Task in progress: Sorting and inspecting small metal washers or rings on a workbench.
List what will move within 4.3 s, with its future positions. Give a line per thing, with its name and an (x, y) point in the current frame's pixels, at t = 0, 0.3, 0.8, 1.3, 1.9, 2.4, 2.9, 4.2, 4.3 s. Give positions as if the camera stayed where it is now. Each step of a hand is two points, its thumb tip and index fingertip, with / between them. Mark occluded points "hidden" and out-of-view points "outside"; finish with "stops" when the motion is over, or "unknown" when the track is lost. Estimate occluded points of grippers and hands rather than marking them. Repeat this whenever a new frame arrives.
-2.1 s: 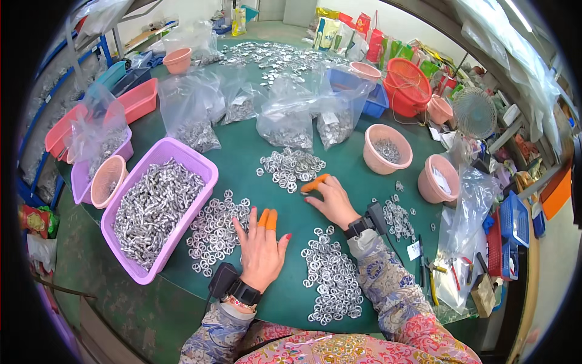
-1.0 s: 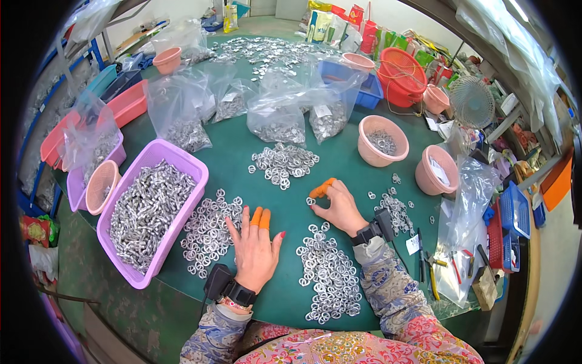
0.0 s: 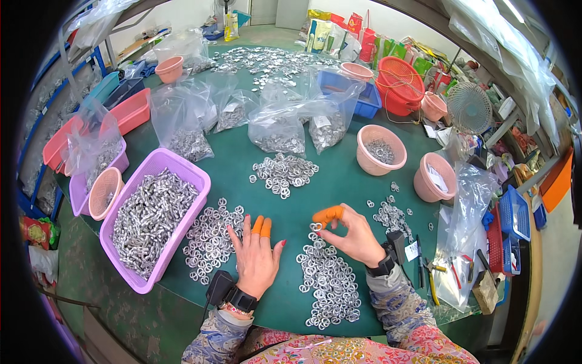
small silver metal ring: hidden hidden hidden hidden (328, 206) (330, 205) (311, 231) (300, 230) (301, 230)
left hand: (279, 244)/(266, 223) (277, 244)/(266, 224) (258, 237)/(258, 219) (339, 266)/(337, 241) (291, 259)/(293, 243) (294, 265)/(290, 244) (294, 264)/(291, 240) (289, 252)/(300, 233) (290, 252)/(299, 233)
right hand: (320, 237)/(315, 220) (316, 188)/(313, 173) (323, 212)/(319, 197) (328, 217)/(326, 204) (330, 206)/(333, 202) (332, 210)/(335, 199) (324, 220)/(323, 211) (332, 228)/(327, 221) (332, 229)/(327, 221)

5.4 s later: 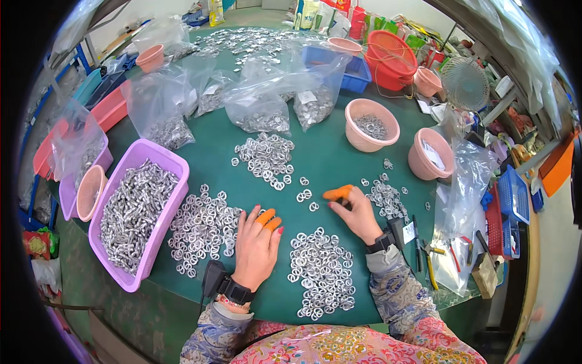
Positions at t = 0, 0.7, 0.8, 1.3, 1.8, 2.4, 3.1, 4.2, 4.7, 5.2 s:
small silver metal ring: hidden hidden hidden hidden hidden hidden hidden (290, 177) (290, 177) (308, 216)
left hand: (276, 230)/(277, 221) (279, 230)/(280, 220) (279, 230)/(279, 220) (279, 230)/(280, 221) (279, 230)/(279, 220) (280, 229)/(281, 220) (278, 232)/(280, 219) (266, 230)/(275, 221) stops
right hand: (331, 207)/(328, 196) (319, 211)/(315, 198) (311, 204)/(309, 189) (321, 214)/(321, 202) (316, 202)/(314, 188) (312, 196)/(308, 187) (302, 191)/(295, 181) (304, 193)/(300, 184) (317, 194)/(318, 185) (325, 202)/(312, 199)

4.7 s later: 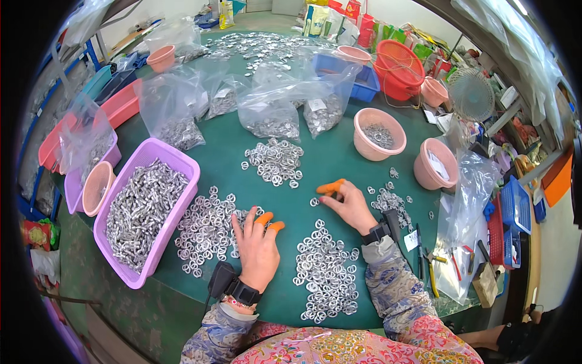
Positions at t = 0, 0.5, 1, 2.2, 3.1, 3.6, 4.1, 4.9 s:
small silver metal ring: (314, 202) (313, 222) hidden hidden hidden hidden hidden hidden
right hand: (323, 200)/(324, 191) (330, 208)/(317, 205) (312, 204)/(306, 193) (325, 212)/(326, 202) (328, 196)/(328, 188) (320, 206)/(316, 192) (318, 205)/(315, 198) (326, 196)/(323, 200)

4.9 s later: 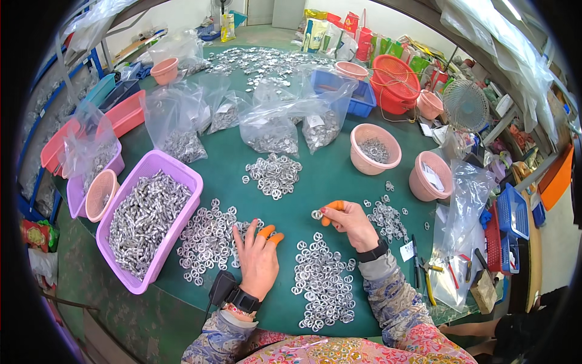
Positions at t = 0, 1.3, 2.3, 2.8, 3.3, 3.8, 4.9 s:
left hand: (270, 247)/(280, 238) (274, 178)/(250, 166) (281, 236)/(288, 223) (283, 235)/(291, 222) (284, 235)/(293, 224) (284, 235)/(293, 225) (288, 236)/(293, 226)
right hand: (323, 210)/(320, 213) (323, 192)/(326, 175) (314, 222)/(317, 212) (319, 223)/(311, 218) (320, 212)/(324, 206) (323, 218)/(324, 214) (323, 203)/(324, 200)

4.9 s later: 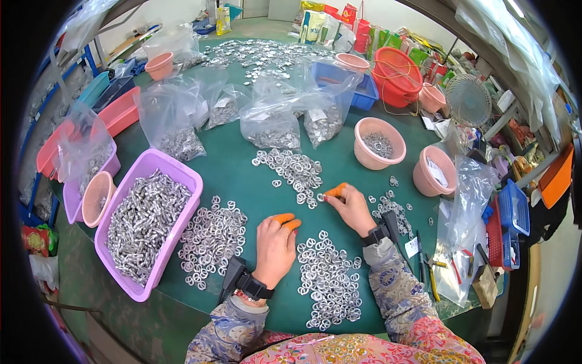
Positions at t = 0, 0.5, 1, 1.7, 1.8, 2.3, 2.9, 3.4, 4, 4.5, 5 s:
small silver metal ring: (321, 197) (318, 208) hidden hidden hidden hidden hidden hidden hidden hidden hidden
small silver metal ring: hidden hidden (311, 203) (308, 217) (306, 220) (310, 223) hidden hidden hidden hidden hidden
left hand: (293, 234)/(297, 223) (292, 233)/(294, 220) (291, 233)/(287, 217) (297, 230)/(296, 213) (297, 230)/(296, 214) (294, 229)/(294, 215) (269, 230)/(272, 209) stops
right hand: (327, 199)/(327, 196) (324, 207)/(322, 206) (313, 207)/(318, 198) (315, 216)/(311, 213) (312, 218)/(309, 215) (315, 224)/(312, 220) (322, 215)/(322, 204) (308, 207)/(306, 192) (337, 214)/(338, 202) (334, 218)/(334, 208) (333, 213)/(332, 202)

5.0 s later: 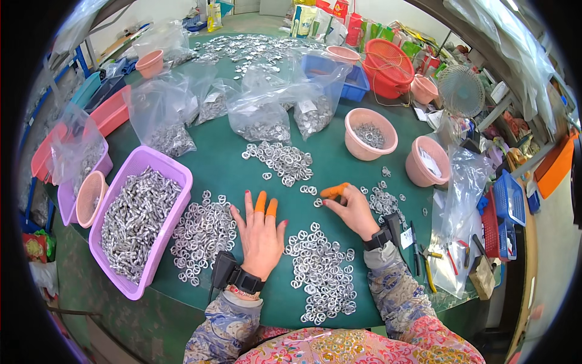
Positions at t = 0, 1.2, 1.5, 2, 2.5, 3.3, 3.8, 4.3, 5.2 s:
right hand: (325, 204)/(324, 193) (318, 191)/(323, 190) (308, 194)/(309, 191) (309, 198)/(312, 185) (315, 190)/(310, 177) (339, 200)/(339, 187) (334, 205)/(334, 192) (331, 214)/(330, 203) (327, 189)/(323, 176)

